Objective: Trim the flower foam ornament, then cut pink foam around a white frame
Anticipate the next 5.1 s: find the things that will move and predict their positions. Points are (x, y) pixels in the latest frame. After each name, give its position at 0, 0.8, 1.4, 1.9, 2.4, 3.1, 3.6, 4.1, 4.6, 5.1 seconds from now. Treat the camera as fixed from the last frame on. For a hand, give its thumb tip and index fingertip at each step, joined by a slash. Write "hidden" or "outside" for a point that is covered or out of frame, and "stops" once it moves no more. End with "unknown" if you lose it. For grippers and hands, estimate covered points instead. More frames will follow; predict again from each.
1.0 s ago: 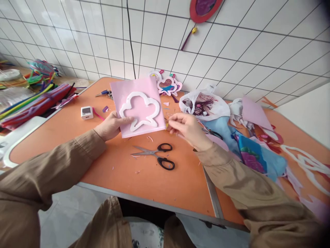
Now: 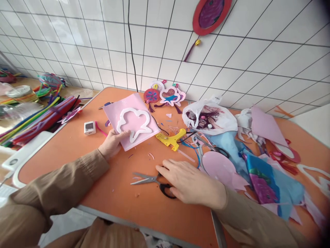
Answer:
pink foam sheet with white flower-shaped frame: (132, 121) (127, 118) (123, 115) (129, 118) (131, 121) (134, 124) (131, 120) (146, 109) (146, 110) (146, 112)
black-handled scissors: (156, 180) (155, 167) (169, 146) (165, 151) (166, 149) (166, 152) (160, 153) (157, 142) stops
left hand: (133, 131)/(131, 130) (129, 129)/(127, 127) (124, 124)/(122, 123) (128, 128)/(126, 125) (130, 131)/(129, 130) (135, 135)/(133, 135) (134, 128)/(132, 127) (154, 117)/(150, 122) stops
right hand: (171, 188)/(161, 175) (161, 175)/(152, 165) (173, 154)/(165, 151) (168, 159)/(159, 156) (169, 156)/(160, 156) (168, 158)/(159, 157) (162, 159)/(156, 161) (155, 142)/(149, 146) (153, 144)/(149, 146) (152, 145)/(148, 147)

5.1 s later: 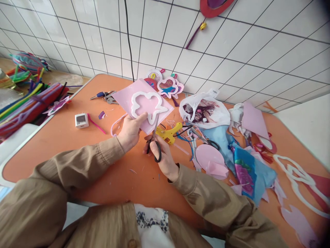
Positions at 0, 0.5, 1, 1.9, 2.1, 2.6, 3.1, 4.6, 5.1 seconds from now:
right hand: (150, 140)/(145, 141) (149, 141)/(146, 142) (147, 142)/(145, 143) (148, 143)/(145, 145) (148, 144)/(144, 144) (146, 144)/(144, 146) (146, 144)/(145, 146) (144, 144)/(145, 147) (143, 144)/(144, 147)

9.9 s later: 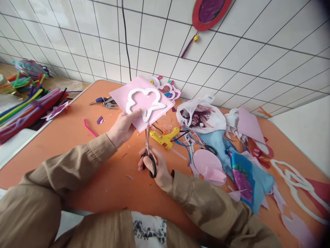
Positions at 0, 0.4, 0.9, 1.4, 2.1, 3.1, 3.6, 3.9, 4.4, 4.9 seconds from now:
pink foam sheet with white flower-shaped frame: (142, 102) (141, 91) (146, 99) (146, 101) (146, 104) (146, 103) (144, 101) (142, 97) (145, 102) (147, 108)
black-handled scissors: (147, 149) (164, 149) (184, 142) (183, 143) (181, 144) (179, 144) (179, 144) (183, 147) (181, 143) (175, 144)
left hand: (144, 110)/(142, 108) (136, 100)/(136, 97) (140, 105)/(139, 101) (140, 109)/(140, 108) (140, 111)/(140, 110) (139, 112)/(137, 113) (138, 109)/(137, 109) (136, 106)/(136, 103) (139, 110)/(139, 107) (142, 115)/(142, 113)
right hand: (142, 156)/(141, 156) (157, 164)/(160, 156) (186, 157)/(181, 153) (187, 151)/(178, 151) (180, 156)/(174, 152) (178, 165)/(174, 152) (180, 165)/(174, 154) (199, 168)/(175, 156) (189, 157)/(174, 153) (179, 159)/(171, 153)

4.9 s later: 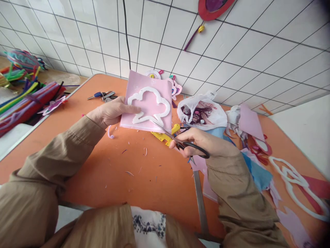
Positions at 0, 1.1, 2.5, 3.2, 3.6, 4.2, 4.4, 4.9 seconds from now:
pink foam sheet with white flower-shaped frame: (148, 103) (148, 104) (148, 105) (144, 89) (142, 80) (145, 85) (149, 93) (150, 99)
black-handled scissors: (176, 141) (176, 141) (176, 140) (178, 150) (196, 134) (179, 140) (185, 140) (184, 139)
right hand: (180, 156)/(171, 149) (177, 155)/(172, 150) (175, 156)/(174, 151) (180, 175)/(177, 159) (216, 152)/(180, 143) (182, 159)/(169, 148) (191, 160)/(177, 150) (194, 157)/(172, 147)

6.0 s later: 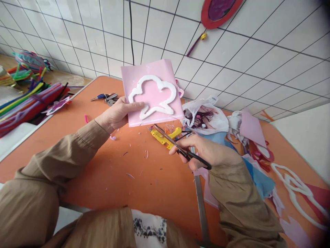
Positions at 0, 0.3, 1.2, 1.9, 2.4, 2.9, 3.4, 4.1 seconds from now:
pink foam sheet with white flower-shaped frame: (152, 93) (137, 77) (141, 73) (149, 84) (154, 92) (161, 99) (164, 101) (170, 110)
black-handled scissors: (178, 147) (177, 151) (158, 155) (157, 156) (157, 155) (154, 157) (156, 155) (155, 152)
left hand: (147, 104)/(147, 100) (136, 90)/(136, 86) (137, 88)/(139, 74) (146, 96)/(146, 91) (149, 101)/(149, 99) (156, 106)/(154, 106) (159, 112)/(158, 110) (166, 123)/(164, 118)
right hand: (178, 170)/(172, 157) (174, 171)/(171, 153) (157, 165)/(161, 153) (159, 165)/(160, 157) (160, 163)/(163, 159) (157, 170)/(160, 158) (153, 170)/(160, 158) (163, 159)/(158, 155)

